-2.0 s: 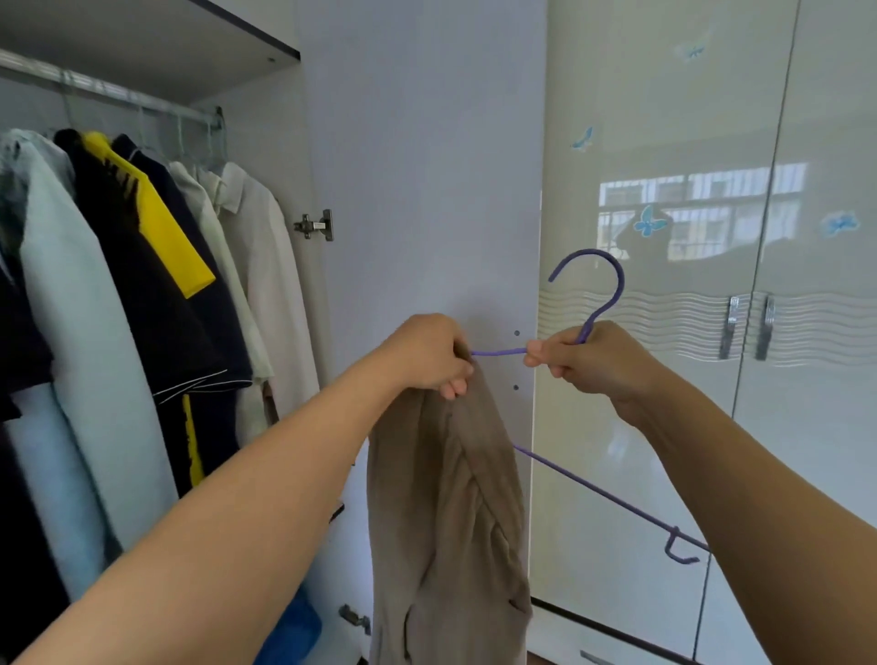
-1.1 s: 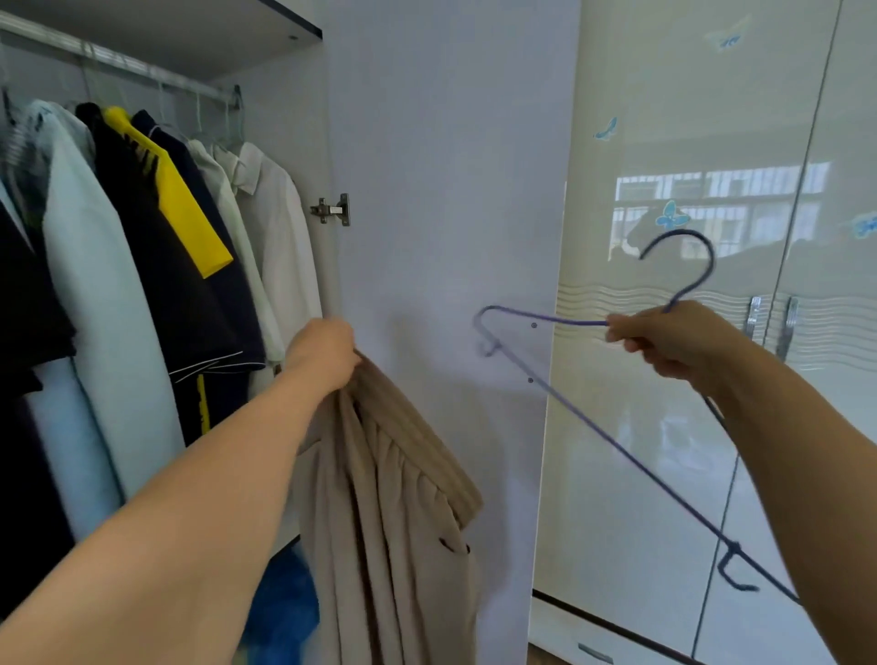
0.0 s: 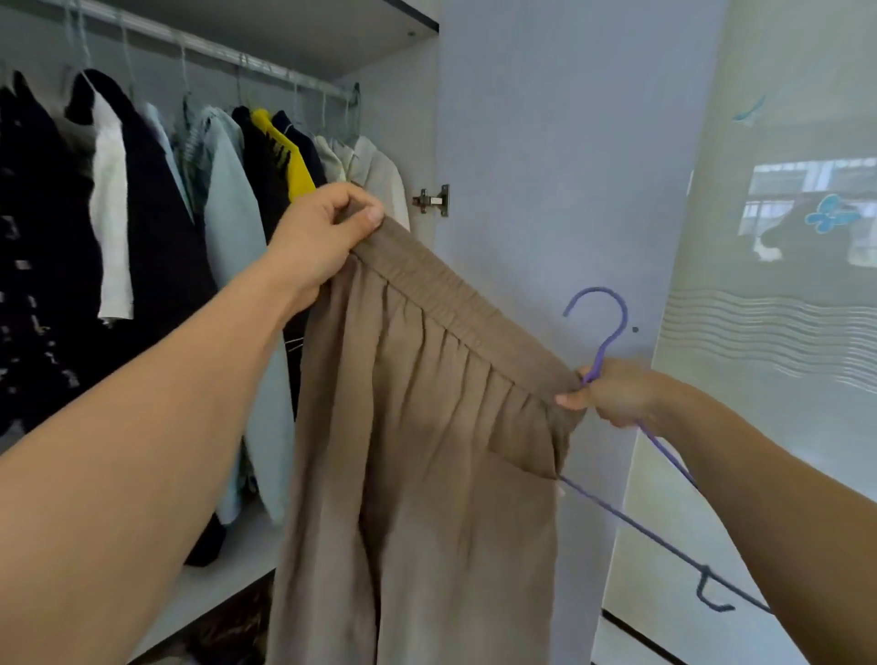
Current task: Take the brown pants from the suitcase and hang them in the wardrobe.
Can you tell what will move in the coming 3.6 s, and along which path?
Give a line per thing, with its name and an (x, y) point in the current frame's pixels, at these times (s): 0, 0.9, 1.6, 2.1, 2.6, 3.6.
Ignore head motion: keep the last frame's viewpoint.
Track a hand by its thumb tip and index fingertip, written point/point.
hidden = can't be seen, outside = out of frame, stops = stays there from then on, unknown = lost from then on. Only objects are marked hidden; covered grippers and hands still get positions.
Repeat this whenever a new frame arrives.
brown pants: (425, 459) (426, 463) (350, 436) (341, 437) (337, 466) (346, 377)
purple clothes hanger: (603, 439) (519, 298) (412, 314) (342, 342) (326, 373) (346, 437)
left hand: (384, 217)/(384, 214) (358, 328)/(360, 332) (372, 285)/(387, 278) (354, 307)/(355, 282) (339, 337)/(353, 330) (281, 430)/(287, 427)
right hand: (559, 404)/(578, 402) (500, 302)/(514, 302) (387, 317)/(397, 299) (366, 327)/(372, 299) (336, 358)/(350, 342) (444, 173)/(469, 172)

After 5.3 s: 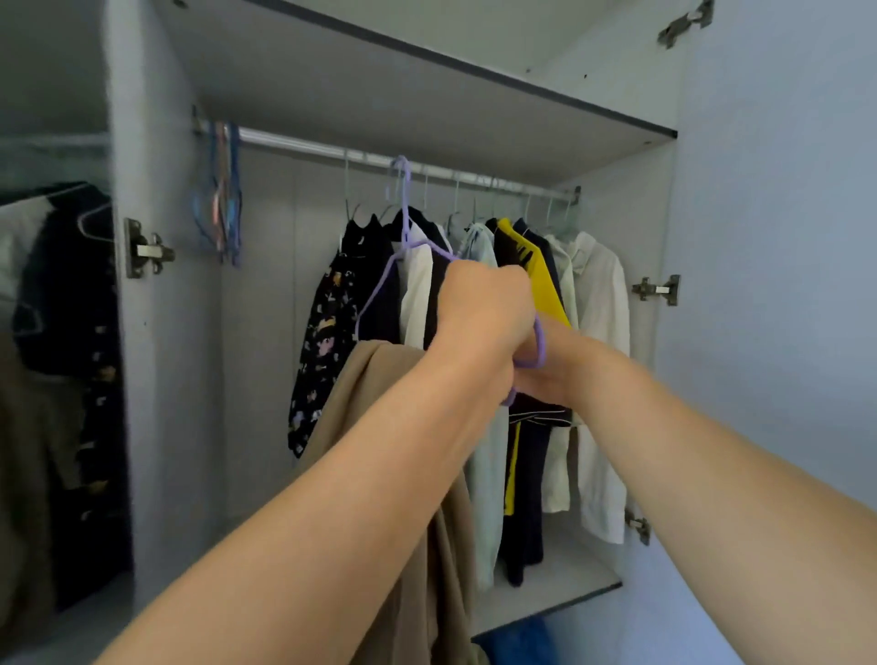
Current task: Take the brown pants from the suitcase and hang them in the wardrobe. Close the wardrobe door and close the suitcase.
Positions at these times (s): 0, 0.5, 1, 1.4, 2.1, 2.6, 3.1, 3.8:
brown pants: hidden hidden (289, 380) (314, 372) (306, 391) stops
purple clothes hanger: hidden hidden (294, 186) (298, 203) hidden hidden hidden hidden
white wardrobe door with butterfly stickers: (781, 329) (781, 329) (781, 329) (781, 329) (781, 329) (781, 329) (841, 419) (767, 402)

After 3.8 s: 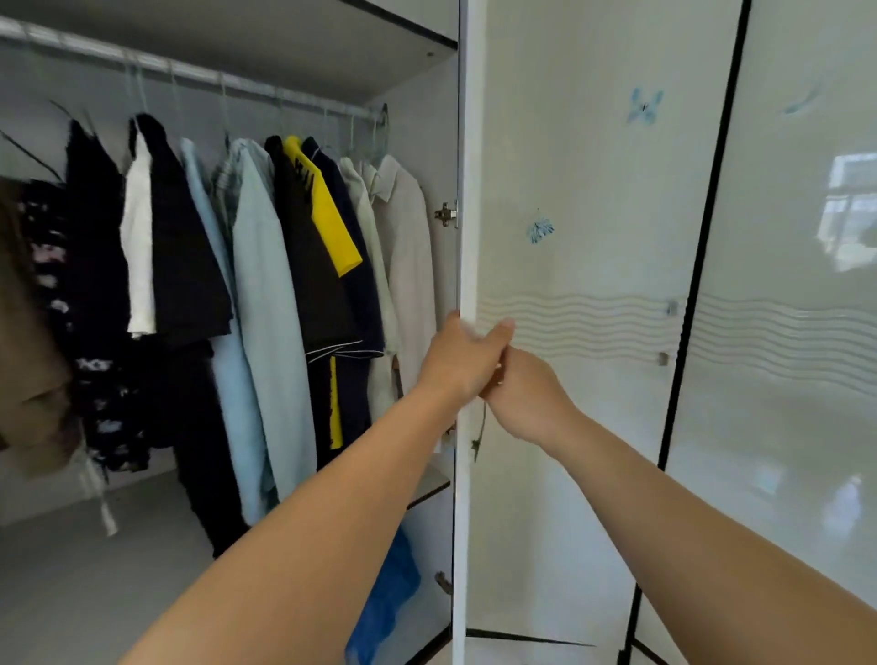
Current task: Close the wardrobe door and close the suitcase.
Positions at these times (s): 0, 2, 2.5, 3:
white wardrobe door with butterfly stickers: (470, 308) (289, 422) stops

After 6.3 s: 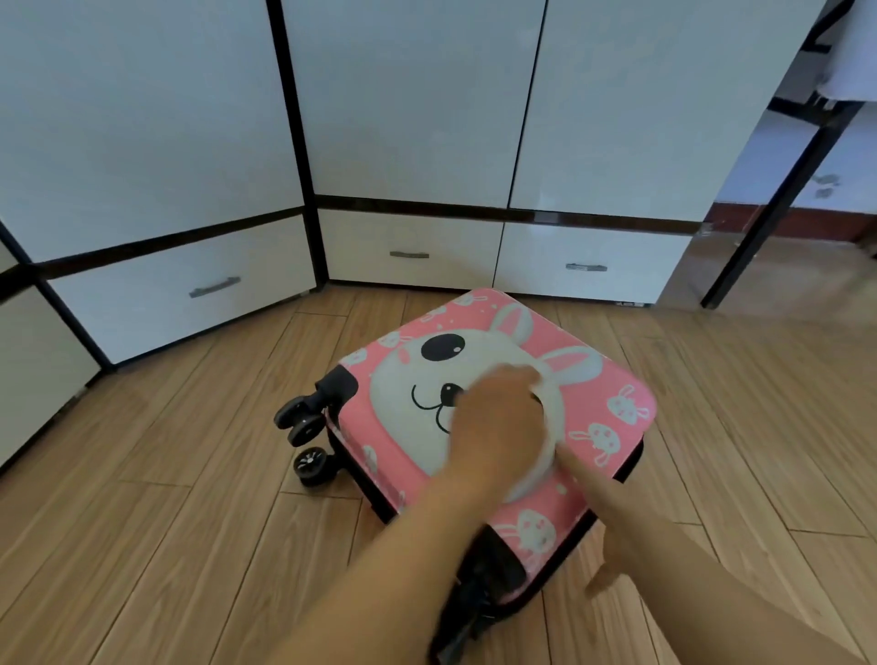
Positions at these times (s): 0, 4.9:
pink bunny suitcase: (480, 432) (335, 370)
left hand: (518, 401)/(534, 373) (318, 531)/(334, 530)
right hand: (558, 439)/(575, 481) (359, 480)/(367, 501)

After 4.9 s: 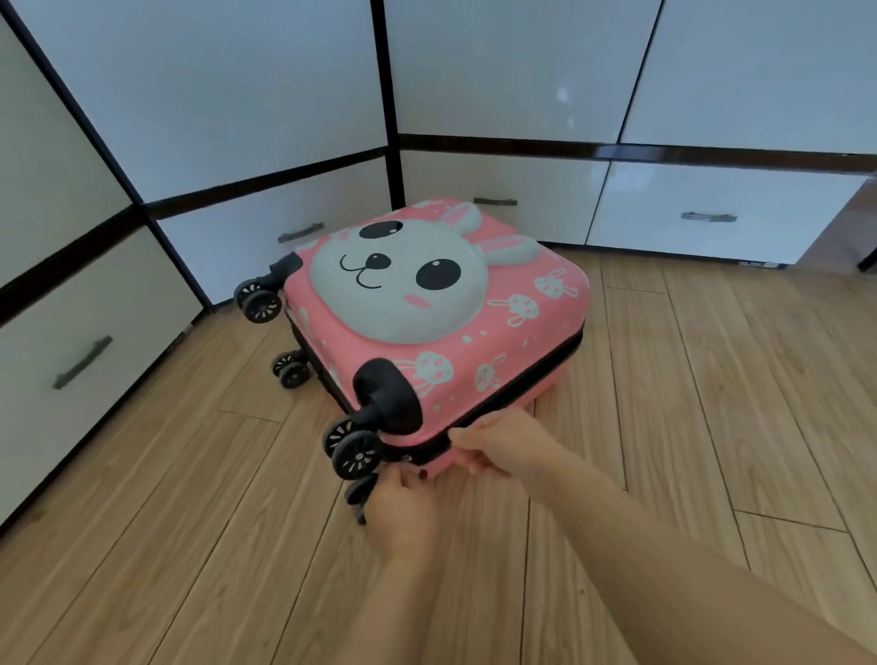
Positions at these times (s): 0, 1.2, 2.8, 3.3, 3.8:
pink bunny suitcase: (432, 315) (377, 341) (453, 344) (570, 324) (537, 337)
left hand: (403, 481)/(419, 482) (243, 494)/(249, 490) unknown
right hand: (449, 435)/(459, 459) (514, 430)/(508, 386) (568, 447)/(559, 439) (551, 463)/(556, 451) (507, 489)/(507, 498)

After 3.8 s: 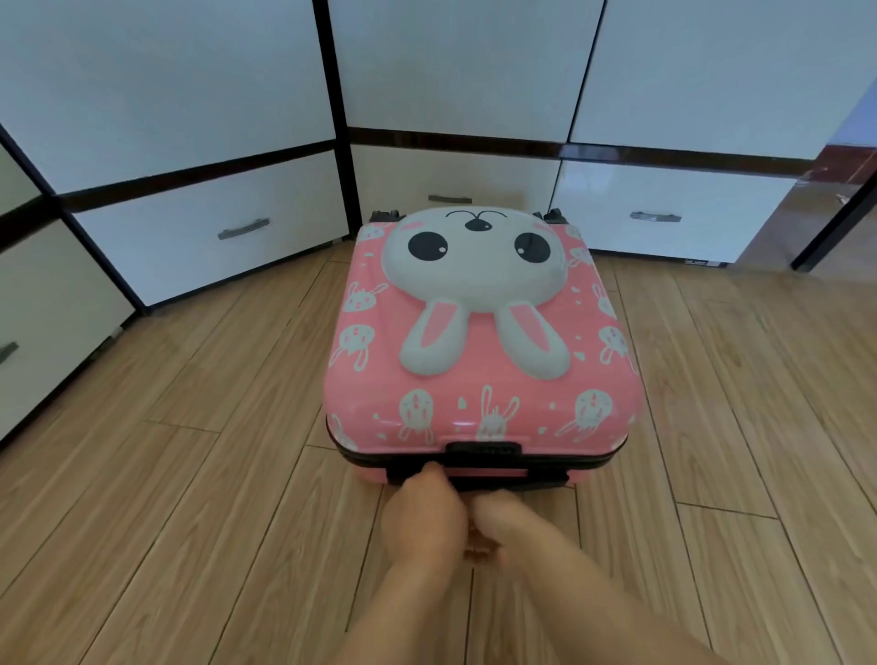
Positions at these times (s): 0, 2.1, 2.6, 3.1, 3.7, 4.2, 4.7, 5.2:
pink bunny suitcase: (480, 336) (459, 349) (489, 351) (492, 352) (509, 343) (602, 236) (595, 261) (584, 267)
left hand: (434, 486)/(444, 488) (410, 479)/(414, 476) (429, 493)/(440, 500) (504, 515)/(503, 535) (519, 449)/(518, 470) (592, 89)/(581, 116) (585, 131)/(583, 150) (564, 111)/(580, 139)
right hand: (450, 493)/(448, 504) (540, 508)/(526, 503) (493, 500)/(500, 525) (521, 494)/(531, 521) (550, 447)/(557, 472) (660, 55)/(674, 108) (617, 127)/(606, 143) (613, 136)/(596, 162)

